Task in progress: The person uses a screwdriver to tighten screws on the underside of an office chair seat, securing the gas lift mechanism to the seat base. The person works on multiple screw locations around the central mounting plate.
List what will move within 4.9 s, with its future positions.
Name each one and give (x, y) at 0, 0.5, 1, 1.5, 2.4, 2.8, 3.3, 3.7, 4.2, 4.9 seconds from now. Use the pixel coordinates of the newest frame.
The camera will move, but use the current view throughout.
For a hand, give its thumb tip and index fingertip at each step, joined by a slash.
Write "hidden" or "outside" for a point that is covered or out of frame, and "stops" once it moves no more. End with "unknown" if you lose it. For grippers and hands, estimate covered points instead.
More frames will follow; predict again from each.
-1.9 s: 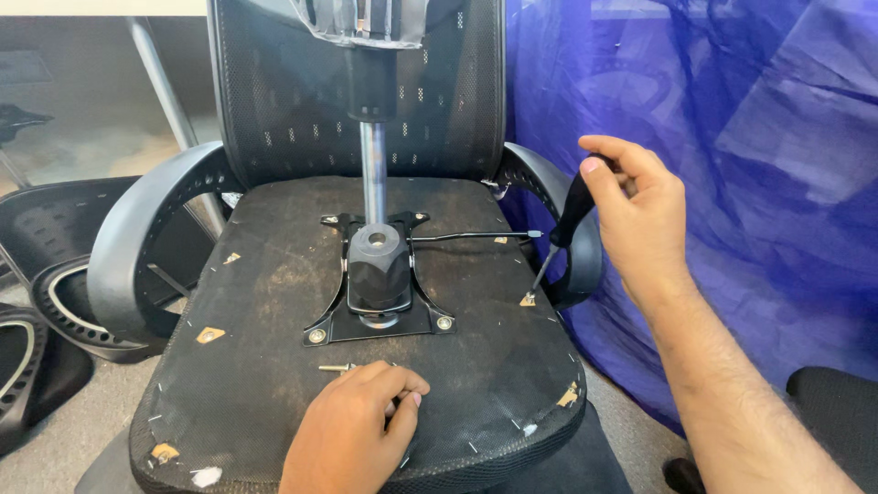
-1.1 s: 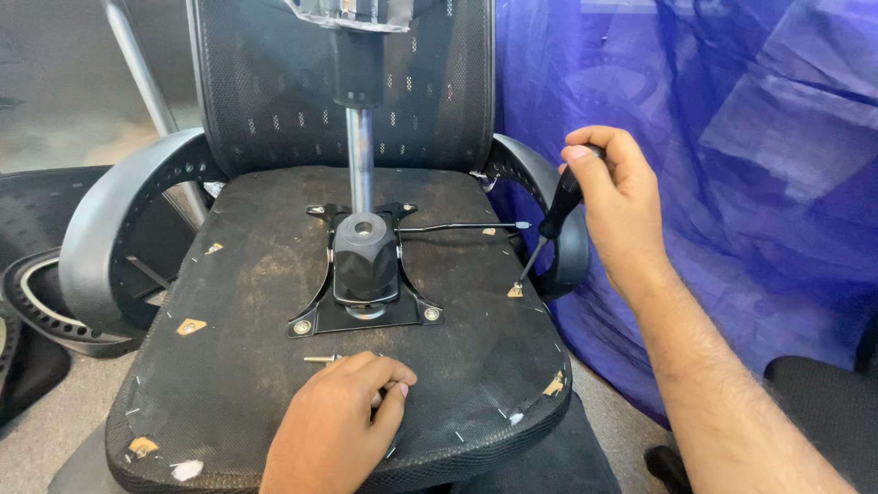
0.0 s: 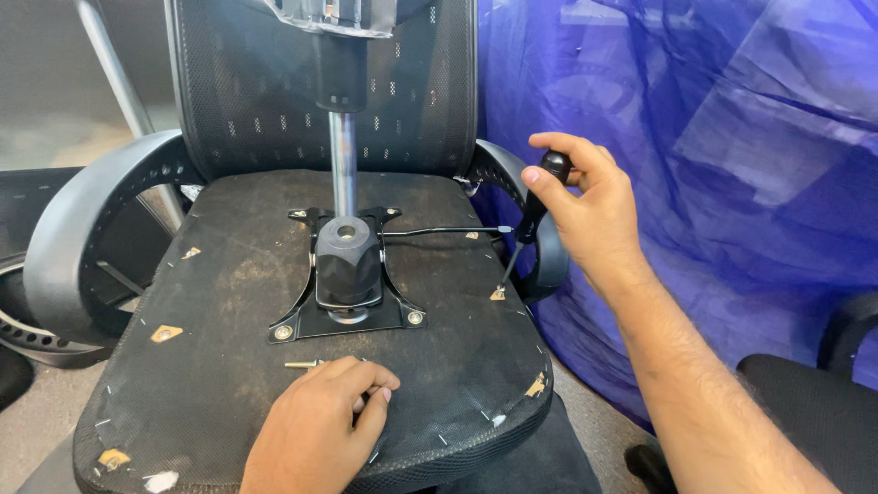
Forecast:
black-handled screwdriver: (530, 220) (530, 217) (520, 213) (532, 216) (534, 216) (533, 216) (558, 210) (536, 230) (501, 280) (502, 282)
right hand: (532, 174)/(535, 142) (539, 167)/(536, 143) (533, 161)/(521, 135) (539, 159)/(536, 141) (550, 158)/(546, 147) (552, 162)/(542, 139) (566, 179)/(587, 125) (500, 222)/(512, 238) (492, 293)/(494, 279) (494, 292)/(505, 285)

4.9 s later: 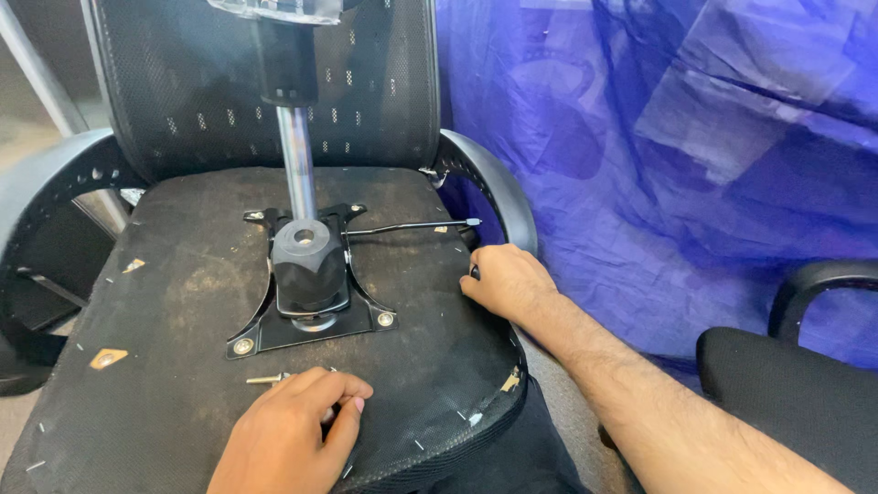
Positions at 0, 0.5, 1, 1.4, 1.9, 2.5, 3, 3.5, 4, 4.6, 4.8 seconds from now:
black-handled screwdriver: (476, 273) (474, 271) (476, 270) (482, 267) (477, 265) (476, 252) (480, 253) (481, 251) (477, 251) (473, 250) (480, 252)
left hand: (360, 402)/(362, 390) (357, 399)/(362, 387) (360, 399)/(365, 388) (362, 404)/(369, 389) (399, 417)/(404, 408) (399, 421)/(405, 414) stops
right hand: (468, 283)/(479, 276) (471, 283)/(473, 275) (476, 286)/(477, 278) (467, 281)/(483, 272) (466, 277)/(479, 268) (465, 260)/(475, 255) (464, 262)/(478, 260) (460, 262)/(473, 257) (458, 266)/(471, 261) (457, 267)/(468, 251) (461, 262)/(477, 262)

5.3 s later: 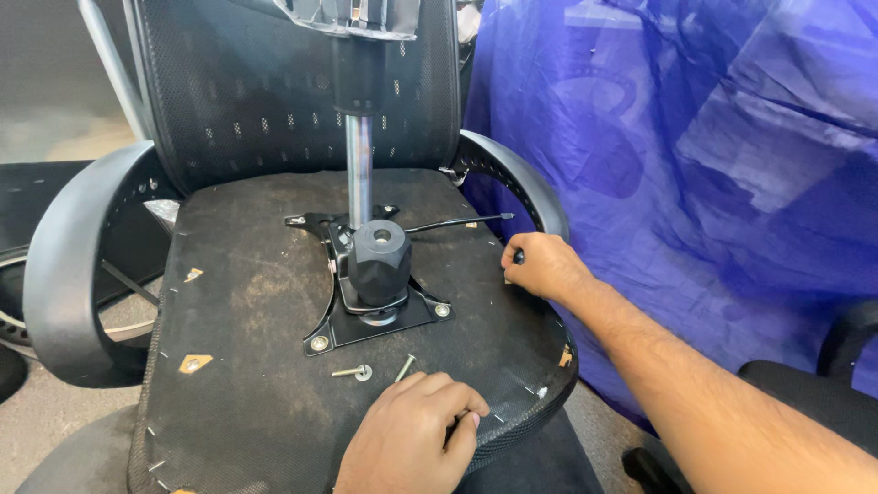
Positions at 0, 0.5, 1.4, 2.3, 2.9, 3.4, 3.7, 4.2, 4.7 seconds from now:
black-handled screwdriver: (520, 257) (520, 262) (520, 260) (520, 263) (511, 268) (469, 311) (460, 317) (484, 258) (321, 249)
silver bolt: hidden hidden hidden hidden (490, 285) (449, 323) (439, 329) (452, 331) hidden
left hand: (470, 419)/(474, 417) (473, 422)/(477, 420) (475, 424)/(478, 419) (475, 423)/(479, 420) (478, 425)/(482, 423) (475, 422)/(478, 420) (473, 424)/(475, 418) (241, 347)/(247, 329) (304, 314)/(313, 299)
right hand: (505, 269)/(508, 259) (505, 276)/(513, 265) (512, 271)/(513, 267) (515, 273)/(518, 269) (498, 277)/(495, 276) (461, 322)/(458, 316) (448, 332)/(445, 326) (433, 261)/(450, 277) (296, 132)/(304, 177)

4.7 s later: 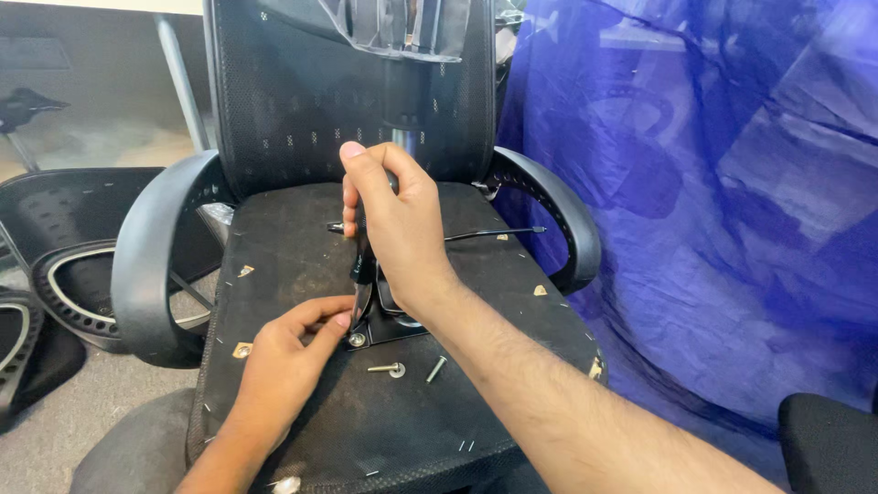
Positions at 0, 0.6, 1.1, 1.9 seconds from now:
right hand: (347, 147)/(352, 188) (331, 158)/(339, 202) (340, 155)/(342, 196) (351, 157)/(346, 187)

